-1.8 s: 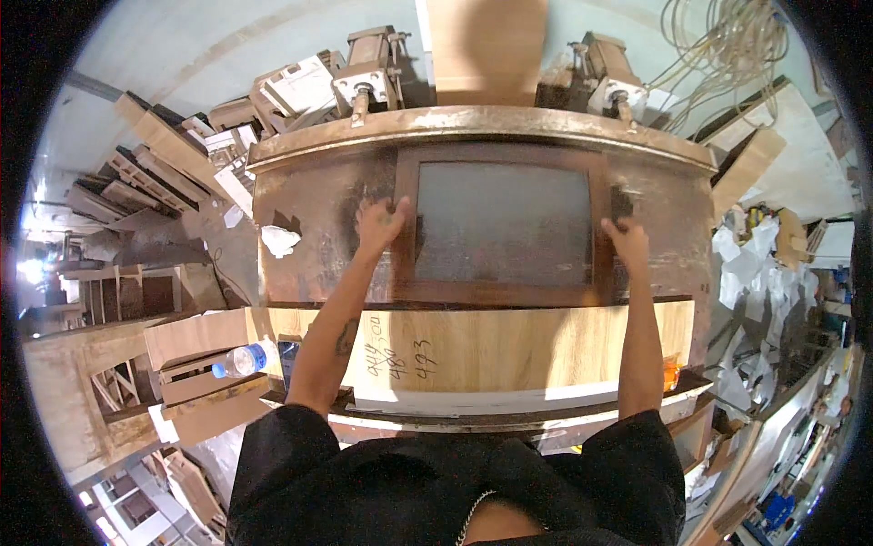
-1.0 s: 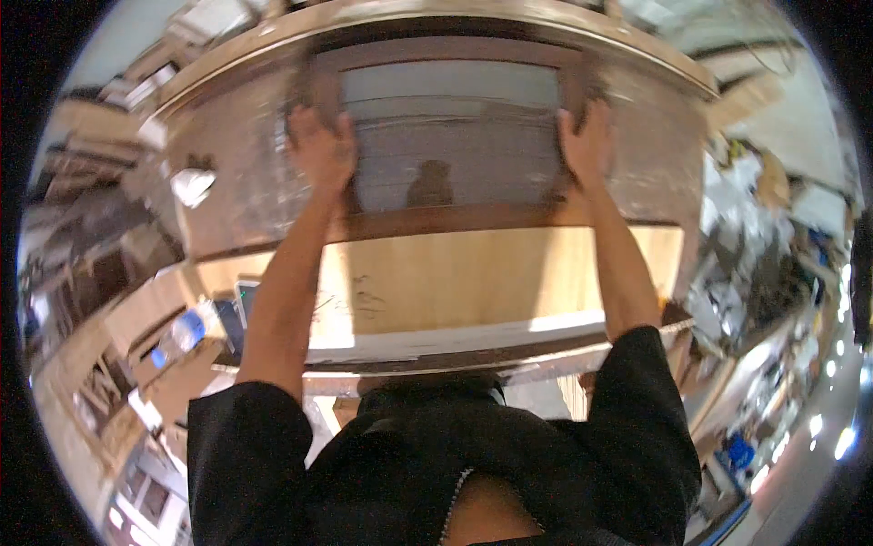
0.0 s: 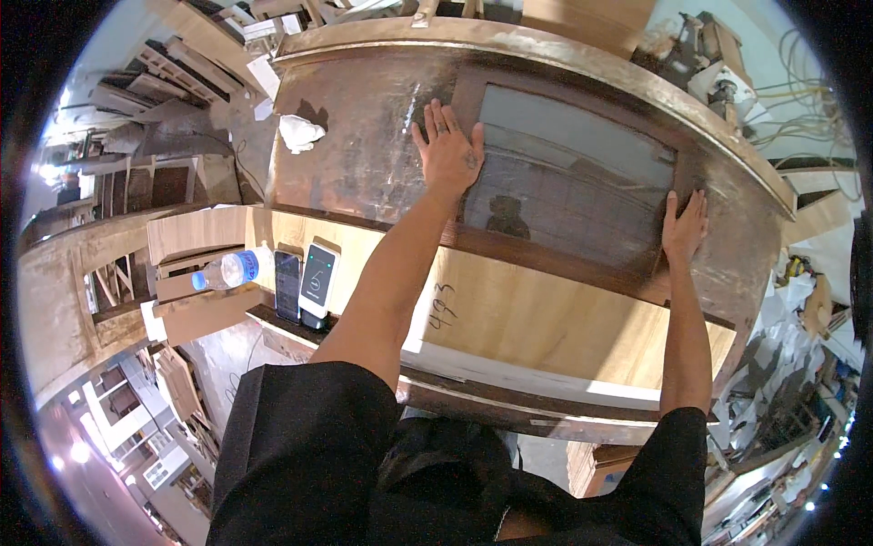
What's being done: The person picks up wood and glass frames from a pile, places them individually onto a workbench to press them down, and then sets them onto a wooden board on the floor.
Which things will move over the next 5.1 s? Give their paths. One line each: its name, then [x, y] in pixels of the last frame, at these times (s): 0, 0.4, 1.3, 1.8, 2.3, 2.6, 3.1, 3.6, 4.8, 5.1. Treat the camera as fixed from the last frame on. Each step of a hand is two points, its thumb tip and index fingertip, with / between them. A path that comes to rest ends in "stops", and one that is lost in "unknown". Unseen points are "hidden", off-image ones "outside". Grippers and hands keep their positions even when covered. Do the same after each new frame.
brown wooden frame with glass pane: [573, 177] [569, 176] [576, 173] [578, 175] [574, 174] [576, 171] [554, 182] [564, 354] hidden hidden
left hand: [477, 129]/[442, 108] [475, 126]/[439, 105] [477, 131]/[445, 107] [485, 124]/[452, 102] [485, 124]/[453, 105] [483, 126]/[448, 106] [435, 105]/[429, 106] [158, 269]/[207, 323] unknown
right hand: [671, 195]/[697, 191] [669, 191]/[696, 188] [674, 191]/[699, 184] [679, 192]/[706, 184] [676, 192]/[702, 188] [675, 194]/[699, 187] [692, 187]/[684, 179] [727, 387]/[718, 341] outside outside

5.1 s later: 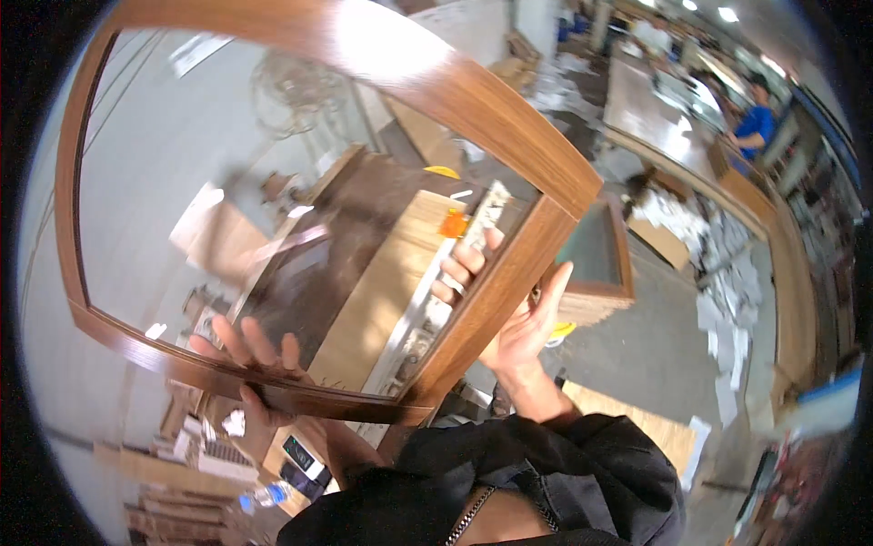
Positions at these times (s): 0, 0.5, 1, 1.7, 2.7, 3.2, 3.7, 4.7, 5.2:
brown wooden frame with glass pane: [293, 205] [510, 298] [636, 468] [560, 530] [561, 527] [562, 528] [564, 529] [560, 528] [552, 521]
left hand: [245, 400]/[199, 338] [349, 290]/[360, 237] [592, 418]/[602, 399] [564, 504]/[564, 495] [566, 502]/[569, 487] [569, 501]/[570, 486] [597, 508]/[593, 501] [591, 506]/[581, 495] [549, 488]/[535, 476]
right hand: [572, 264]/[494, 224] [749, 371]/[682, 330] [618, 521]/[615, 520] outside outside outside outside outside outside/[503, 540]

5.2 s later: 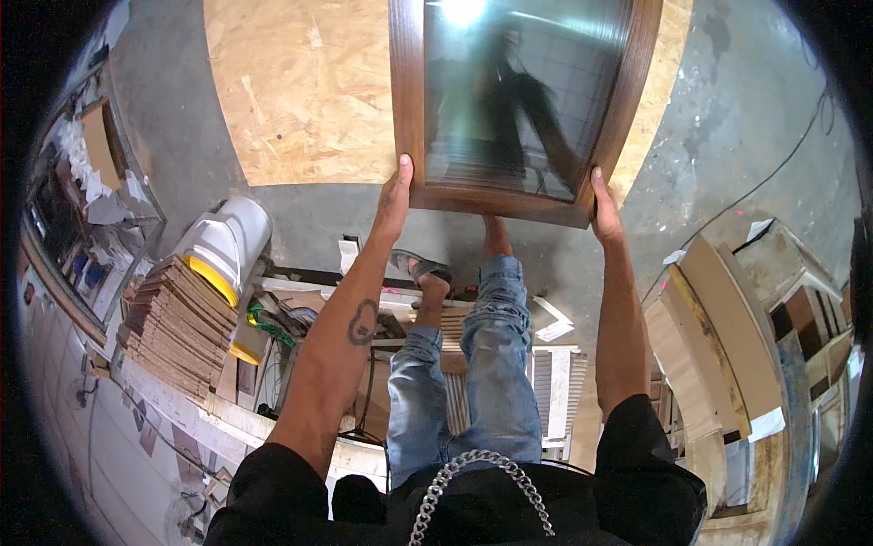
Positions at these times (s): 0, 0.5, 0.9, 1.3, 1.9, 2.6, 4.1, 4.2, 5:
brown wooden frame with glass pane: hidden hidden hidden hidden hidden hidden [156, 333] [156, 326] [196, 482]
left hand: [406, 159]/[405, 165] [429, 208]/[474, 193] [441, 205]/[476, 189] [439, 206]/[481, 190] [452, 194]/[479, 176] [468, 274]/[473, 261] [336, 434]/[338, 431] [336, 440]/[341, 434] [325, 496]/[320, 482]
right hand: [599, 171]/[584, 172] outside outside outside outside [512, 62]/[511, 16] [172, 333]/[173, 316] [167, 323]/[169, 310] [167, 514]/[161, 494]

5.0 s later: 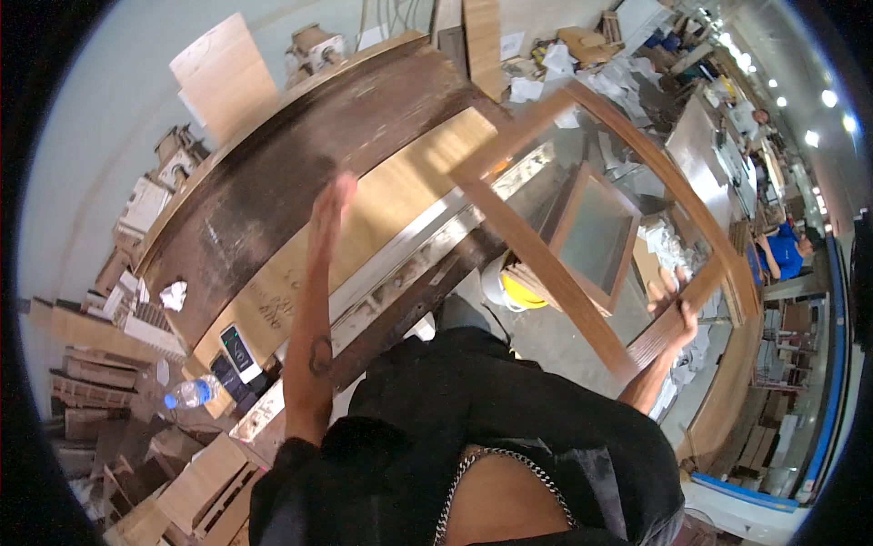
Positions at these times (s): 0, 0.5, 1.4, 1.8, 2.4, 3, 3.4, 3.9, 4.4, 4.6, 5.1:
brown wooden frame with glass pane: [607, 225] [324, 179] [300, 180] stops
left hand: [333, 187]/[348, 183] [227, 218]/[230, 223] [243, 218]/[224, 226] [244, 218]/[223, 229] [244, 217]/[224, 227] stops
right hand: [683, 299]/[675, 265] [410, 98]/[404, 113] [346, 132]/[358, 112] stops

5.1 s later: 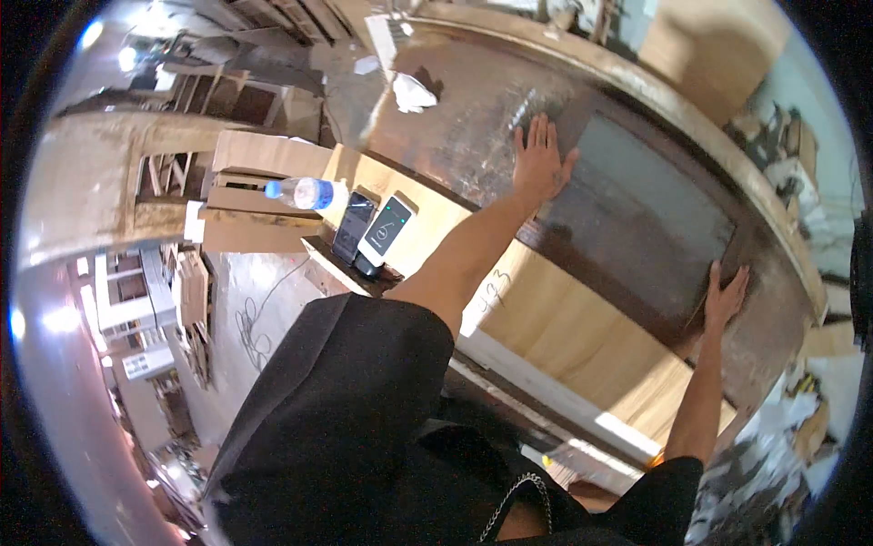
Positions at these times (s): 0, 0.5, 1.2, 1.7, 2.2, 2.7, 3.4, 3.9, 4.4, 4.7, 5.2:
brown wooden frame with glass pane: [636, 221] [690, 253] [209, 534] [235, 485] [312, 434] [349, 412] [360, 407] stops
left hand: [573, 152]/[548, 122] [509, 109]/[521, 119] outside/[198, 532] [288, 536]/[268, 516] [326, 454]/[327, 446] [381, 419]/[391, 421] [391, 408]/[405, 411] [392, 412]/[400, 411] [377, 433]/[391, 438] stops
right hand: [716, 266]/[744, 265] [757, 300]/[755, 278] [400, 404]/[379, 368] [290, 381]/[284, 375] [302, 382]/[309, 369] [336, 386]/[336, 373] [351, 373]/[346, 368] [350, 375]/[346, 370] [342, 400]/[330, 399] [337, 409]/[329, 412] [338, 410]/[332, 413]

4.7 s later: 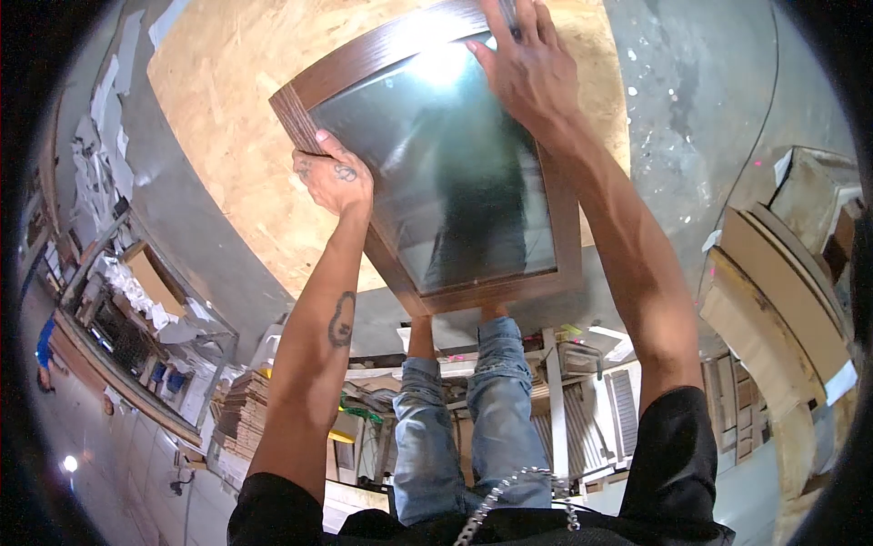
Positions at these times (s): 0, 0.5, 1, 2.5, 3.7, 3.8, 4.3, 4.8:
brown wooden frame with glass pane: [443, 167] [429, 165] [434, 163] [445, 196] [436, 171] [436, 171] hidden hidden
left hand: [320, 133]/[300, 155] [325, 136]/[305, 155] [325, 137]/[300, 155] [411, 288]/[402, 282] [397, 475]/[407, 474] [396, 477]/[403, 471] [399, 498]/[410, 506] [400, 501]/[411, 508]
right hand: [484, 47]/outside [479, 44]/outside [490, 64]/[494, 22] [549, 260]/[566, 243] [558, 322]/[557, 328] [530, 322]/[527, 317] [260, 435]/[260, 413] [257, 437]/[259, 434]

